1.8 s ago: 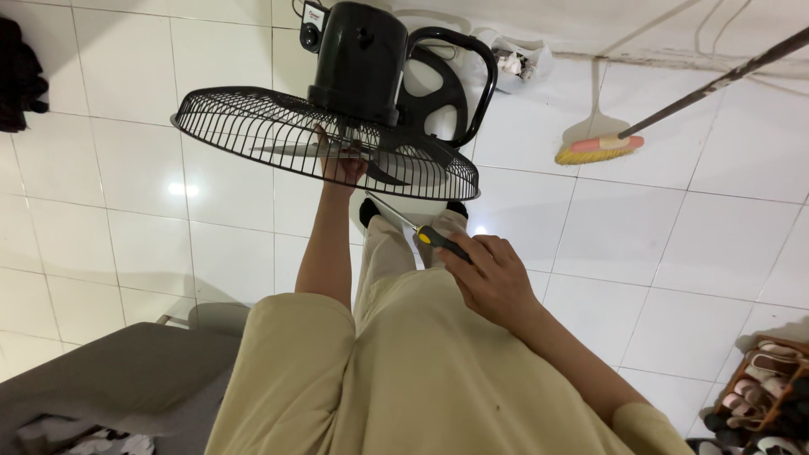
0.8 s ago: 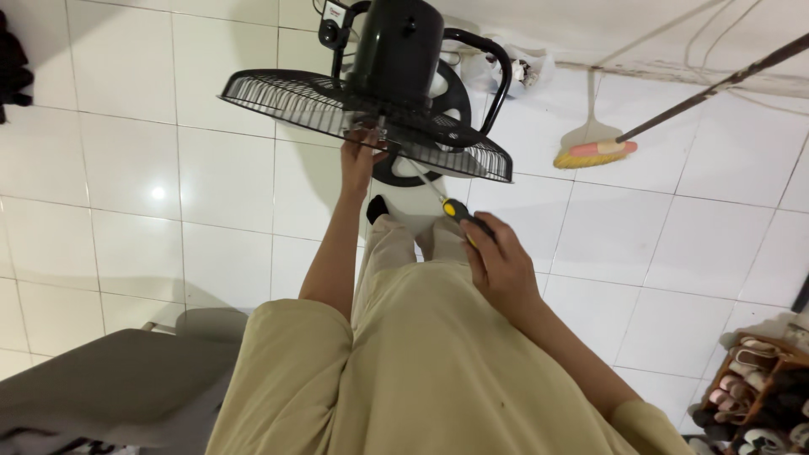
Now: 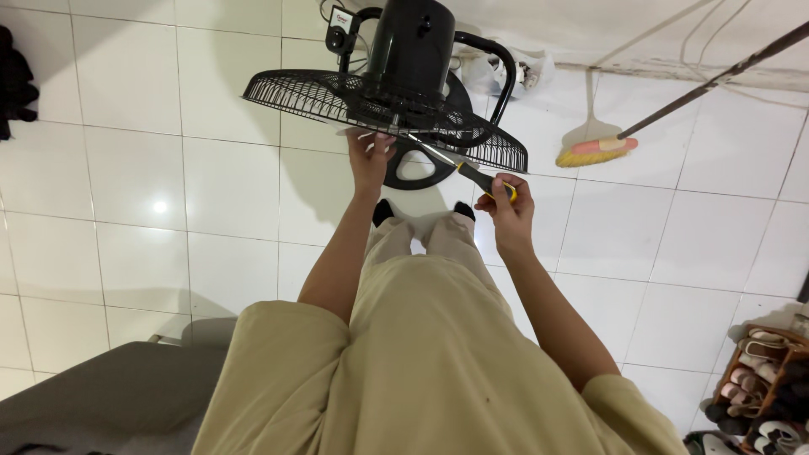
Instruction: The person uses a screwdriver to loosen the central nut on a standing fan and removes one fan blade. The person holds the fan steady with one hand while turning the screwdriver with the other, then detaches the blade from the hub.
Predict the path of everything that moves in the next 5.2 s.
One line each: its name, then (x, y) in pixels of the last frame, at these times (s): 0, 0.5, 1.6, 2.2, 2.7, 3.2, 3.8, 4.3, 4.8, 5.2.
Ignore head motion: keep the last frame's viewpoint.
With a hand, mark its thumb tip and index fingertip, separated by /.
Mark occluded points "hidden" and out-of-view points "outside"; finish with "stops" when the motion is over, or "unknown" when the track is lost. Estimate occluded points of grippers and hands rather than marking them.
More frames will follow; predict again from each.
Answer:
black and yellow screwdriver: (465, 169) (456, 174) (458, 175) (457, 173) (455, 168) (457, 187) (448, 174) (443, 172) (446, 178) (440, 201)
black standing fan: (403, 88) (396, 91) (391, 99) (392, 100) (391, 100) (394, 99) (392, 102) (391, 100) stops
grey metal fan blade: (392, 133) (385, 139) (385, 142) (385, 144) (386, 144) (392, 148) (383, 150) (384, 148) (385, 145) (391, 145)
left hand: (381, 135)/(371, 132) (368, 118)/(399, 140) (381, 125)/(405, 138) (373, 127)/(397, 137) (379, 128)/(403, 136) (382, 126)/(407, 133) (373, 126)/(405, 131) (374, 129)/(405, 135) (377, 128)/(406, 133) (383, 128)/(406, 133)
right hand: (499, 181)/(498, 179) (472, 197)/(478, 181) (489, 181)/(480, 183) (480, 203)/(482, 183) (479, 190)/(483, 175) (495, 196)/(477, 206) (467, 206)/(471, 179) (452, 199)/(454, 176) (455, 195)/(460, 185) (448, 218)/(446, 211)

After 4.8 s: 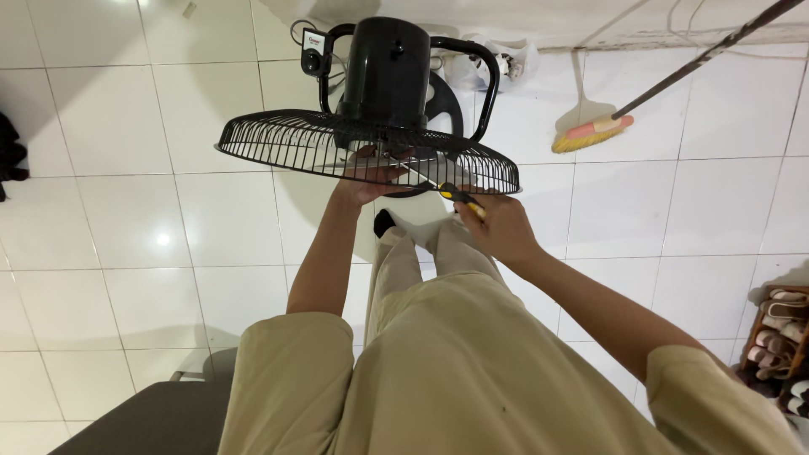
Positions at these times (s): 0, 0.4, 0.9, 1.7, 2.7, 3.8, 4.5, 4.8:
black and yellow screwdriver: (447, 192) (443, 213) (452, 212) (452, 190) (450, 180) (437, 190) (440, 186) (440, 183)
grey metal fan blade: (380, 159) (387, 158) (389, 151) (384, 147) (383, 145) (376, 148) stops
left hand: (370, 143)/(400, 144) (377, 142)/(400, 144) (366, 136)/(394, 148) (378, 137)/(394, 139) (373, 135)/(393, 136) (368, 130)/(385, 133) stops
right hand: (459, 208)/(462, 197) (453, 230)/(451, 221) (460, 234)/(464, 222) (462, 210)/(466, 189) (458, 209)/(476, 191) (457, 216)/(452, 188) (458, 213)/(469, 176) (459, 200)/(466, 182)

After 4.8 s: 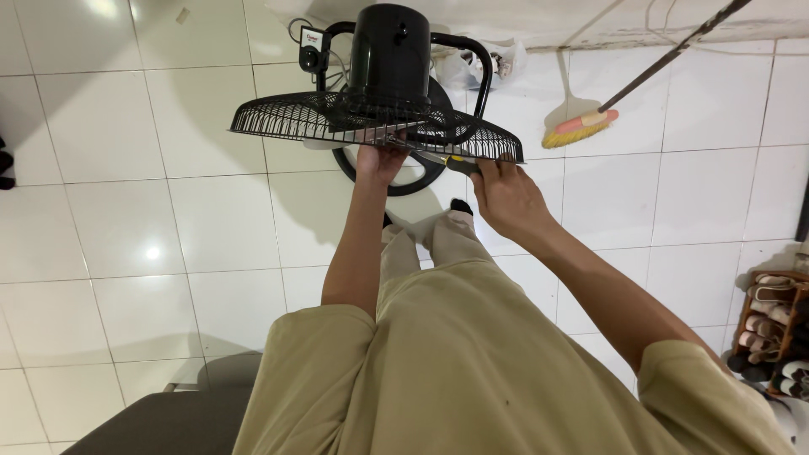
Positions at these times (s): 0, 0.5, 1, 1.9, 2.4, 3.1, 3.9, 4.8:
black and yellow screwdriver: (454, 163) (453, 165) (454, 160) (453, 162) (446, 159) (446, 158) (506, 166) (512, 166)
right hand: (474, 179)/(480, 161) (473, 193)/(478, 157) (481, 185)/(464, 154) (462, 179)/(462, 157) (456, 166)/(444, 145) (464, 164)/(458, 143) (424, 149)/(395, 134) (423, 149)/(398, 140)

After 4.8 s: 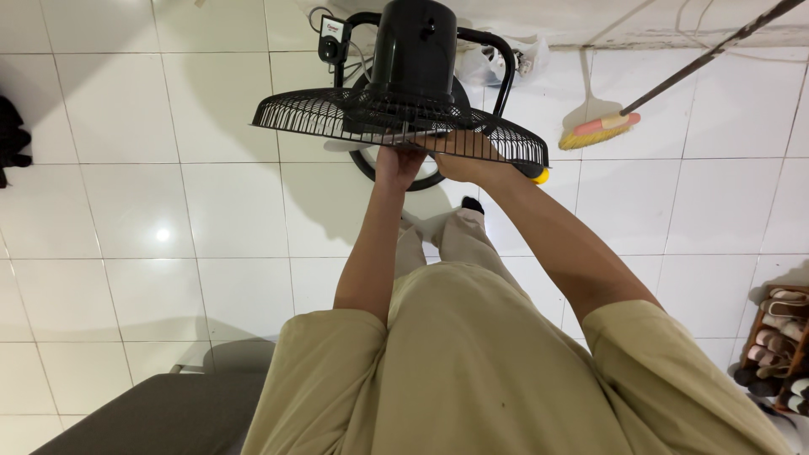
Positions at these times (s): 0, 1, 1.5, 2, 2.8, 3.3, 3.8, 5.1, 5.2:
black and yellow screwdriver: (528, 169) (530, 169) (531, 169) (529, 168) (526, 171) (526, 171) (463, 163) (482, 170) (483, 170)
left hand: (393, 126)/(413, 124) (389, 127)/(410, 121) (390, 125)/(410, 121) (388, 123)/(409, 118) (423, 154)/(431, 157) (426, 151)/(436, 143) (417, 138)/(429, 142) (406, 152)/(409, 153) (398, 157)/(386, 158)
right hand: (438, 149)/(413, 138) (440, 152)/(416, 137) (440, 149)/(420, 138) (445, 151)/(418, 140) (440, 164)/(433, 124) (439, 156)/(437, 129) (486, 175)/(473, 150) (511, 191)/(511, 172) (511, 191)/(511, 172)

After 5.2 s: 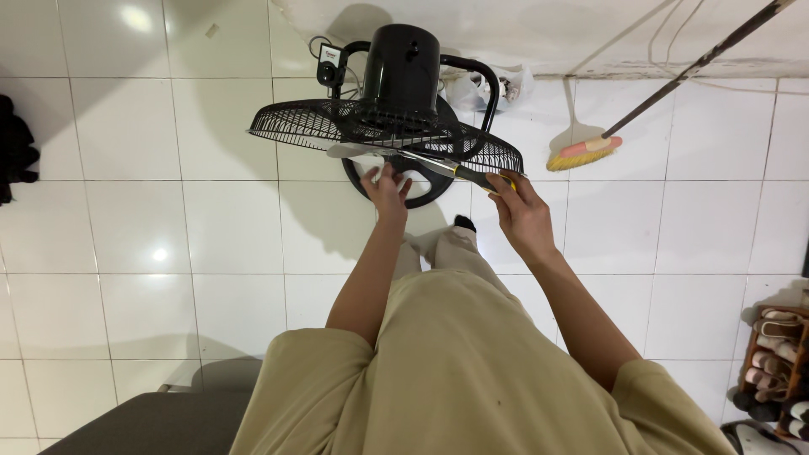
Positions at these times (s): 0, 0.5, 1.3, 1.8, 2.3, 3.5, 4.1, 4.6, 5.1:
left hand: (388, 165)/(377, 166) (396, 154)/(385, 139) (384, 153)/(391, 152) (384, 152)/(390, 144) (392, 156)/(392, 145) (389, 158)/(393, 152) (387, 157)/(389, 141) stops
right hand: (491, 194)/(490, 175) (488, 199)/(495, 177) (493, 193)/(490, 174) (493, 184)/(498, 171) (491, 187)/(496, 174) (486, 184)/(496, 165) (498, 179)/(491, 173) (504, 179)/(491, 172) (506, 177)/(496, 171)

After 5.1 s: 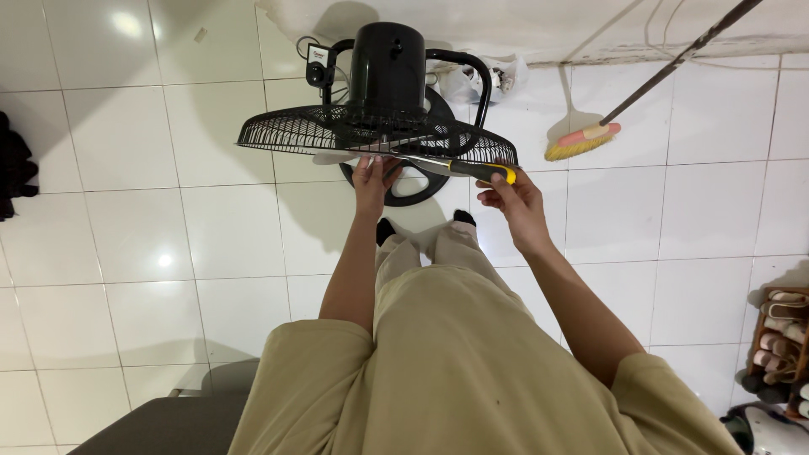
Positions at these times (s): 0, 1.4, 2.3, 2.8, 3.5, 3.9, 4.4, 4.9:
right hand: (499, 175)/(490, 169) (490, 182)/(486, 197) (489, 205)/(471, 193) (491, 204)/(470, 188) (481, 197)/(488, 179) (483, 193)/(497, 177) (481, 195)/(490, 173) (484, 197)/(490, 174)

